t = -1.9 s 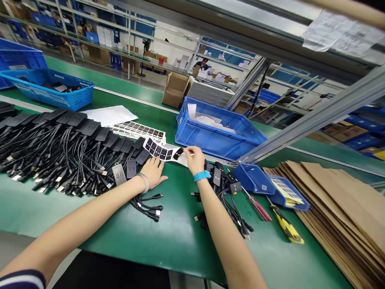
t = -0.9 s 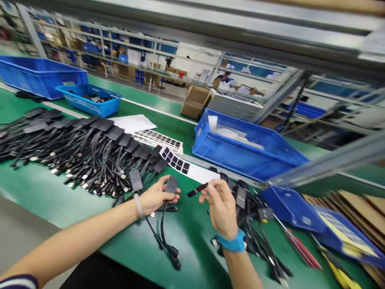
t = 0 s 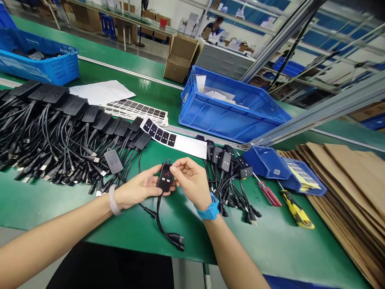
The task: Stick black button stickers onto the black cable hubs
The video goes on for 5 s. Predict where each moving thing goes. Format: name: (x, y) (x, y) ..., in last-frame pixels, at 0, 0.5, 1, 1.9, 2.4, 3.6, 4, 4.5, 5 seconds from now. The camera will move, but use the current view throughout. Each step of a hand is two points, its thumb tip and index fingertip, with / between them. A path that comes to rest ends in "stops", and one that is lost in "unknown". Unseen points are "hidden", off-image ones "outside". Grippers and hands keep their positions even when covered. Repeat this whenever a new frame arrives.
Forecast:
black cable hub: (164, 178) (165, 178) (160, 168) hidden hidden hidden hidden hidden hidden
black cable hub: (113, 161) (113, 161) (113, 161) (113, 161) (113, 161) (151, 157) (161, 171) (163, 175) (164, 175)
black button sticker: (165, 177) (165, 177) (160, 167) hidden hidden hidden hidden hidden hidden
black button sticker: (171, 140) (171, 140) (171, 140) (171, 140) (172, 140) (182, 159) (168, 169) (164, 174) (164, 174)
left hand: (168, 193)/(173, 168) (168, 193)/(172, 167) (164, 170)/(166, 161) (159, 161)/(167, 154) (156, 154)/(163, 146) (158, 164)/(152, 159) (165, 184)/(164, 168) (166, 187)/(168, 171) (166, 187)/(169, 170)
right hand: (170, 167)/(173, 169) (171, 167)/(175, 164) (162, 175)/(162, 154) (218, 150)/(224, 142) (171, 139)/(175, 136) (195, 153)/(195, 155) (174, 159)/(176, 161) (169, 163)/(172, 165) (170, 164)/(172, 166)

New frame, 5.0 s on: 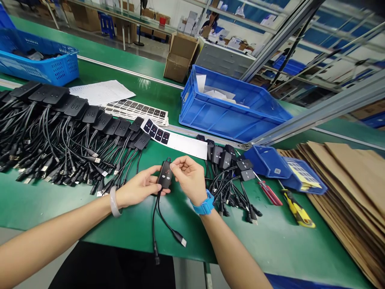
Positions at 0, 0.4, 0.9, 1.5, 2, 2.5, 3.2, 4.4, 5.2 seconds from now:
black cable hub: (165, 175) (162, 173) (158, 167) (218, 145) hidden hidden hidden hidden hidden
black button sticker: (165, 174) (162, 174) (157, 168) hidden hidden hidden hidden hidden hidden
left hand: (167, 187)/(170, 171) (163, 178)/(164, 169) (162, 171)/(160, 163) (163, 182)/(169, 171) (156, 149)/(160, 143) (157, 149)/(159, 141) (157, 150)/(159, 142) (157, 149)/(158, 143) (160, 138)/(162, 136)
right hand: (171, 164)/(173, 166) (163, 168)/(170, 155) (159, 171)/(157, 156) (212, 151)/(219, 142) (168, 138)/(173, 132) (165, 136)/(169, 130) (171, 134)/(168, 132) (169, 134)/(170, 132) (169, 136)/(166, 135)

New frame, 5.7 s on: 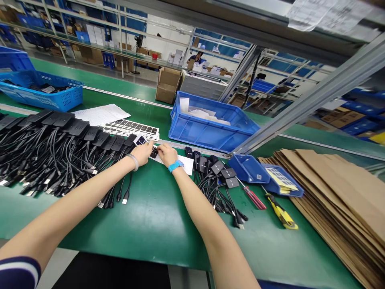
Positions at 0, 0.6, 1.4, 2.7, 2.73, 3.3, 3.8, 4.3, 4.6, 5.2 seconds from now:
black cable hub: hidden hidden (136, 154) (157, 189) (157, 189) (158, 189) (158, 189) (158, 190) (155, 186) (153, 188)
black button sticker: (154, 153) (154, 154) (167, 154) (158, 187) (158, 187) (159, 187) (159, 188) (158, 189) (155, 186) (153, 187)
left hand: (145, 153)/(152, 146) (150, 151)/(154, 147) (139, 162)/(135, 154) (160, 204)/(165, 181) (160, 204)/(165, 181) (160, 202)/(164, 181) (161, 200)/(166, 182) (161, 202)/(164, 181) (156, 187)/(160, 178) (157, 191)/(157, 183)
right hand: (159, 150)/(156, 150) (158, 150)/(154, 152) (177, 156)/(180, 157) (161, 176)/(164, 179) (161, 177)/(164, 179) (163, 176)/(166, 179) (161, 178)/(164, 180) (161, 179)/(166, 176) (150, 195)/(156, 168) (152, 192)/(151, 171)

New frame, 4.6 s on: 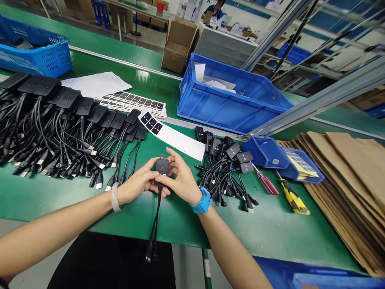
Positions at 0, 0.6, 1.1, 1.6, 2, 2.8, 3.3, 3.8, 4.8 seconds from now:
white sticker backing strip: (171, 137) (171, 137) (171, 137) (171, 137) (163, 133) (158, 165) (167, 161) stops
black cable hub: (162, 170) (159, 172) (199, 162) hidden hidden hidden hidden hidden hidden
black cable hub: (141, 133) (141, 133) (141, 133) (141, 133) (141, 133) (141, 133) (140, 132) (157, 147) (166, 168)
black button sticker: (162, 169) (159, 170) (199, 161) hidden hidden hidden hidden hidden hidden
black button sticker: (156, 128) (156, 128) (156, 128) (156, 128) (156, 127) (157, 167) (184, 147) (178, 158) (165, 168)
black button sticker: (151, 124) (151, 124) (151, 124) (151, 124) (150, 123) (157, 175) (153, 180) (153, 180) hidden
left hand: (163, 172)/(167, 161) (165, 176)/(164, 165) (164, 167)/(169, 173) (167, 172)/(168, 172) (153, 159)/(157, 149) (157, 164)/(160, 164) (143, 150)/(146, 145) (154, 176)/(159, 152) (165, 185)/(169, 163)
right hand: (156, 179)/(164, 150) (159, 176)/(156, 153) (193, 170)/(199, 148) (176, 137)/(179, 129) (162, 137)/(167, 126) (160, 161)/(153, 157) (199, 145)/(198, 146) (193, 147)/(191, 150) (171, 157)/(173, 159)

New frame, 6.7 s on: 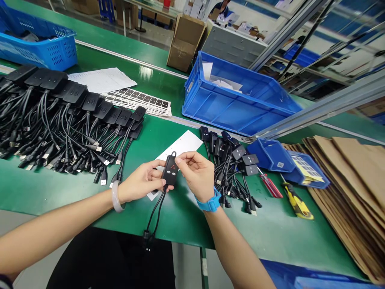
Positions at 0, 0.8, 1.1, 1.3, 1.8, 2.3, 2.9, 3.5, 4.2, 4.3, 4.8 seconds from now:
white sticker backing strip: (172, 160) (172, 160) (172, 160) (172, 160) (172, 160) (169, 164) (167, 158) (169, 158) (169, 151) stops
black cable hub: (170, 170) (162, 170) (160, 169) (160, 169) (161, 175) (226, 139) (229, 140) stops
black cable hub: (138, 114) (138, 114) (138, 114) (138, 114) (138, 114) (138, 114) (138, 114) (138, 114) (138, 122) (139, 124) (167, 164)
black button sticker: (171, 169) (162, 169) (161, 167) (160, 167) (160, 173) hidden hidden hidden hidden hidden hidden
black button sticker: hidden hidden hidden hidden hidden (157, 177) (159, 168) (164, 170) (176, 154) (180, 154) (186, 161)
left hand: (174, 184)/(173, 169) (163, 169)/(163, 165) (166, 173)/(163, 161) (167, 175)/(162, 162) (165, 177)/(163, 169) (151, 190)/(160, 150) (151, 177)/(152, 155) (156, 172)/(163, 165) (137, 132)/(133, 119) (145, 140)/(141, 126) (173, 176)/(172, 172)
right hand: (176, 158)/(178, 161) (158, 179)/(163, 150) (161, 174)/(154, 157) (161, 173)/(153, 159) (152, 187)/(164, 161) (207, 144)/(210, 131) (165, 163)/(160, 152) (164, 163)/(159, 163) (188, 151)/(187, 151) (192, 149)/(190, 151) (197, 149)/(193, 156)

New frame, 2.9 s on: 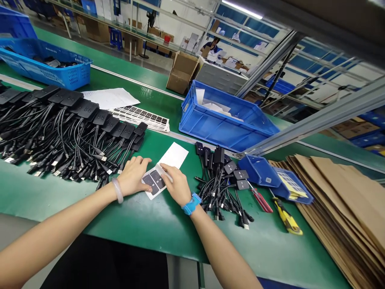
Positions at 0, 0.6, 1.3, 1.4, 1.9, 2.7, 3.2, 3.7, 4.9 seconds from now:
black cable hub: (141, 128) (141, 128) (141, 136) (142, 138) (166, 175) (167, 181) (167, 181) (164, 175) (169, 183)
black button sticker: (157, 179) (162, 180) (173, 166) (177, 166) (183, 172) (169, 180) (169, 181) (163, 175) (168, 181)
left hand: (150, 188)/(151, 166) (155, 182)/(161, 176) (140, 144)/(136, 133) (147, 152)/(143, 140) (171, 186)/(170, 183) (170, 196)/(171, 175) (168, 194)/(171, 174) (164, 180)/(167, 172) (148, 188)/(152, 164)
right hand: (163, 174)/(159, 164) (162, 174)/(158, 174) (184, 163)/(183, 164) (187, 162)/(186, 164) (192, 162)/(189, 168) (173, 170)/(174, 172) (172, 171)/(174, 173) (160, 182)/(168, 161) (175, 186)/(166, 172)

